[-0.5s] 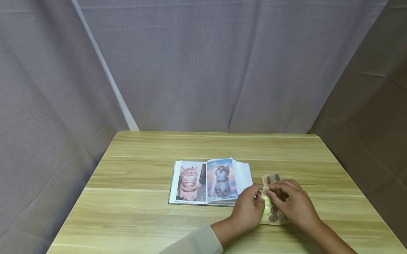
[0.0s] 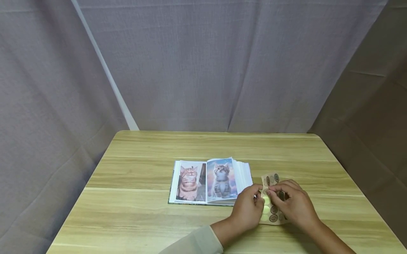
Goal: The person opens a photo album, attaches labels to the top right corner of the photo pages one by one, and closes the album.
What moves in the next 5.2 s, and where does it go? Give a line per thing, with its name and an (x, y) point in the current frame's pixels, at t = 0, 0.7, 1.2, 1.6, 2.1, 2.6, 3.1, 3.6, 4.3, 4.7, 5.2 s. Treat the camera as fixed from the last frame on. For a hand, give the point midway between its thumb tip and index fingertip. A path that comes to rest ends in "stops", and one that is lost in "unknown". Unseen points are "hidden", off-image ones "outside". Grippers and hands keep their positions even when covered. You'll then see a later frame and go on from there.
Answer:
left hand: (269, 192) (269, 192) (267, 194) (269, 196) (270, 199) (270, 198) (270, 203) (265, 209) (239, 205) (228, 204) (223, 207)

